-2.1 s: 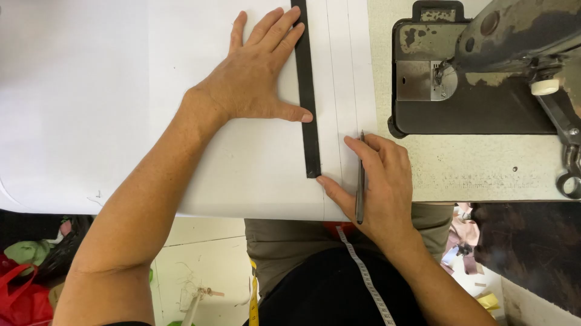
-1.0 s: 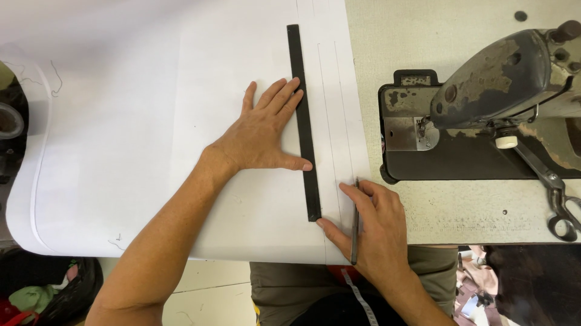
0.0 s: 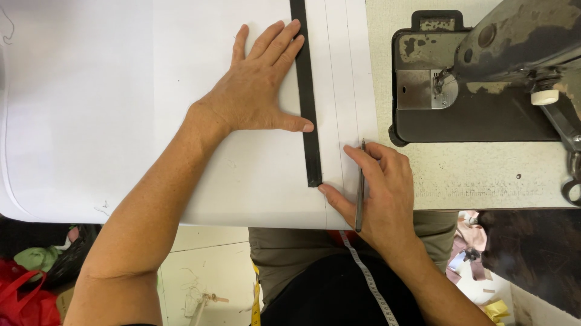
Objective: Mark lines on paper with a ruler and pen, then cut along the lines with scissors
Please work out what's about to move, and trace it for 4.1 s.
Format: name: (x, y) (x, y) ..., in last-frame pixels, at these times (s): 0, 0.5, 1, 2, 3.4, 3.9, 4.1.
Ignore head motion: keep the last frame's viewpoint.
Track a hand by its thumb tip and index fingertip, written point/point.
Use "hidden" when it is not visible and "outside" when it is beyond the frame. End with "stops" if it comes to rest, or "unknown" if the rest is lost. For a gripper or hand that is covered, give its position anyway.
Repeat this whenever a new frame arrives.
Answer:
black ruler: (305, 89) (306, 83) (304, 74) (304, 81) (303, 87) (317, 139) (324, 189)
dark pen: (360, 187) (360, 189) (360, 188) outside (346, 146) (395, 173) (369, 182)
large white paper sheet: (172, 91) (172, 91) (172, 91) (172, 91) (172, 91) (166, 134) (185, 145)
left hand: (315, 132)/(300, 35) (317, 131)/(303, 33) (314, 131)/(299, 33) (316, 131)/(303, 37) (313, 133)/(299, 37) (328, 201)/(316, 102) (334, 244)/(322, 151)
right hand: (324, 186)/(350, 148) (324, 186)/(349, 148) (323, 187)/(348, 148) outside (322, 144)/(312, 151) (374, 165)/(368, 135) (345, 182)/(346, 149)

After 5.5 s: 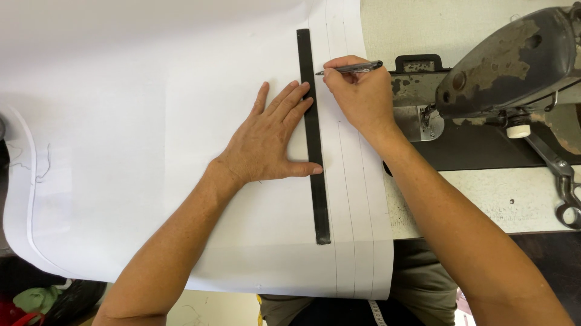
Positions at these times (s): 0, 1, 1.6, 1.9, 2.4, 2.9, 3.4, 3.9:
black ruler: (313, 137) (313, 136) (328, 144) (329, 143) (330, 142) (330, 141) (327, 146) (341, 153)
dark pen: (350, 68) (384, 175) (412, 174) (389, 91) (371, 73) (367, 76) (406, 221) (412, 237)
left hand: (323, 172)/(308, 98) (324, 175)/(308, 98) (347, 181)/(331, 109) (347, 180)/(331, 108) (344, 180)/(331, 104) (345, 182)/(332, 104) (342, 187)/(328, 108) (356, 194)/(345, 116)
right hand: (328, 71)/(322, 72) (357, 174)/(350, 176) (383, 167)/(375, 158) (361, 89)/(358, 84) (349, 75)/(343, 78) (350, 78)/(340, 80) (382, 207)/(371, 194) (388, 223)/(382, 204)

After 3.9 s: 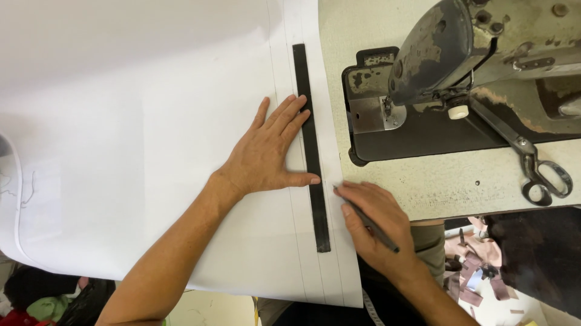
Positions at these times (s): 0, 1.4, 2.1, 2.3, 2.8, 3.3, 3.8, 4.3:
black ruler: (311, 148) (311, 146) (311, 152) (309, 171) (511, 247) (545, 132) stops
dark pen: (367, 220) (337, 83) (387, 230) (347, 250) outside outside hidden hidden
large white paper sheet: (172, 145) (172, 145) (172, 145) (172, 145) (172, 145) (172, 145) (172, 145) (216, 106)
left hand: (320, 184)/(305, 111) (321, 179)/(306, 110) (319, 178)/(305, 117) (317, 164)/(305, 138) (311, 152)/(306, 125) (307, 139)/(304, 122) (305, 114)/(301, 98) (320, 9)/outside
right hand: (345, 208)/(338, 191) (319, 85)/(311, 85) (359, 230)/(349, 251) (334, 257)/(332, 256) outside outside outside (378, 230)/(381, 202)

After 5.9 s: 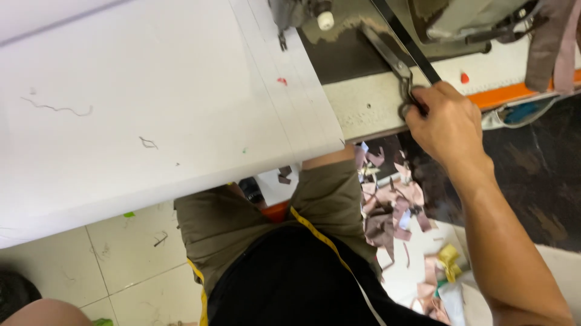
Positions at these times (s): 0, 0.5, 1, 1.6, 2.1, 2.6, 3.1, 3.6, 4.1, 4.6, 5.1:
large white paper sheet: hidden (133, 77) (129, 88) (158, 93) stops
metal tailor's scissors: (403, 72) (398, 105) (362, 186) (316, 201) (312, 193) (310, 193) (314, 199) (346, 226) (342, 224) (333, 216) (329, 209)
right hand: (411, 108)/(413, 93) (398, 136)/(408, 150) (376, 209)/(380, 228) (313, 247)/(327, 237) (315, 242)/(323, 231) (312, 233)/(327, 237) (316, 250)/(335, 248) (358, 280)/(365, 273) (350, 274)/(363, 270) (336, 271)/(354, 262) (326, 262)/(352, 255)

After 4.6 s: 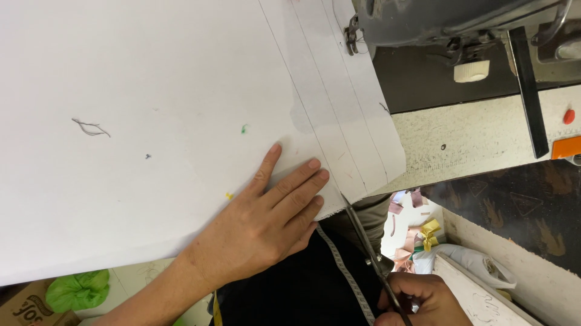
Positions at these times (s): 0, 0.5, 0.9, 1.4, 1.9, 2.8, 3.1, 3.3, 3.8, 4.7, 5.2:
large white paper sheet: (189, 122) (189, 122) (189, 122) (189, 122) (189, 122) (182, 119) (182, 129) (178, 134) (177, 132) (163, 143) (169, 143)
metal tailor's scissors: (374, 259) (375, 259) (373, 256) (373, 256) (372, 254) (362, 236) (358, 239) (357, 233) (355, 233) (351, 238) (352, 240)
left hand: (321, 224)/(316, 203) (323, 223)/(318, 203) (323, 222)/(319, 202) (318, 208)/(298, 156) (312, 202)/(279, 104) (314, 208)/(279, 111) (317, 228)/(288, 133) (318, 231)/(289, 140) (314, 228)/(288, 141) (299, 200)/(257, 109) (301, 209)/(261, 120)
right hand: (371, 321)/(391, 313) (364, 318)/(394, 314) (362, 310)/(390, 313) (364, 303)/(399, 313) (364, 302)/(404, 312) (352, 284)/(389, 296) (349, 290)/(377, 298) (344, 284)/(369, 292) (345, 282)/(379, 295) (340, 286)/(367, 298) (339, 290)/(368, 302)

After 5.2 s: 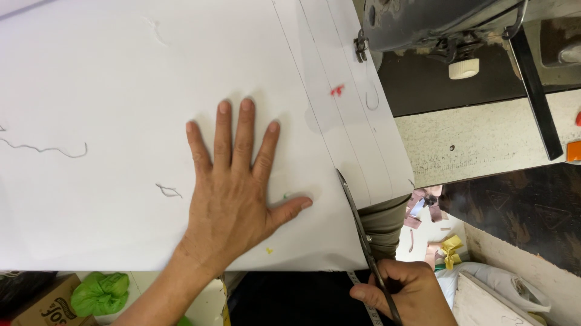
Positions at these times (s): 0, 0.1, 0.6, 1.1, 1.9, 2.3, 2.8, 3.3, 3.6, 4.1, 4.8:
large white paper sheet: (200, 136) (199, 139) (198, 140) (197, 143) (197, 146) (199, 150) (200, 151) (200, 153) (190, 146) (182, 152) (190, 140)
metal tailor's scissors: (364, 239) (362, 236) (361, 234) (362, 231) (362, 235) (362, 238) (359, 231) (359, 229) (361, 224) (360, 238) (360, 235)
left hand: (314, 201)/(278, 118) (318, 210)/(282, 128) (318, 212)/(282, 132) (308, 189)/(272, 111) (313, 206)/(274, 118) (317, 216)/(280, 130) (322, 223)/(285, 139) (327, 240)/(291, 138) (284, 196)/(301, 161) (309, 186)/(273, 105) (314, 197)/(273, 108)
right hand: (352, 287)/(381, 300) (350, 285)/(380, 297) (350, 283)/(386, 296) (350, 281)/(384, 292) (348, 284)/(382, 297) (350, 287)/(385, 299) (344, 280)/(382, 295) (345, 275)/(382, 297) (351, 273)/(380, 293) (349, 283)/(379, 297) (346, 283)/(369, 294)

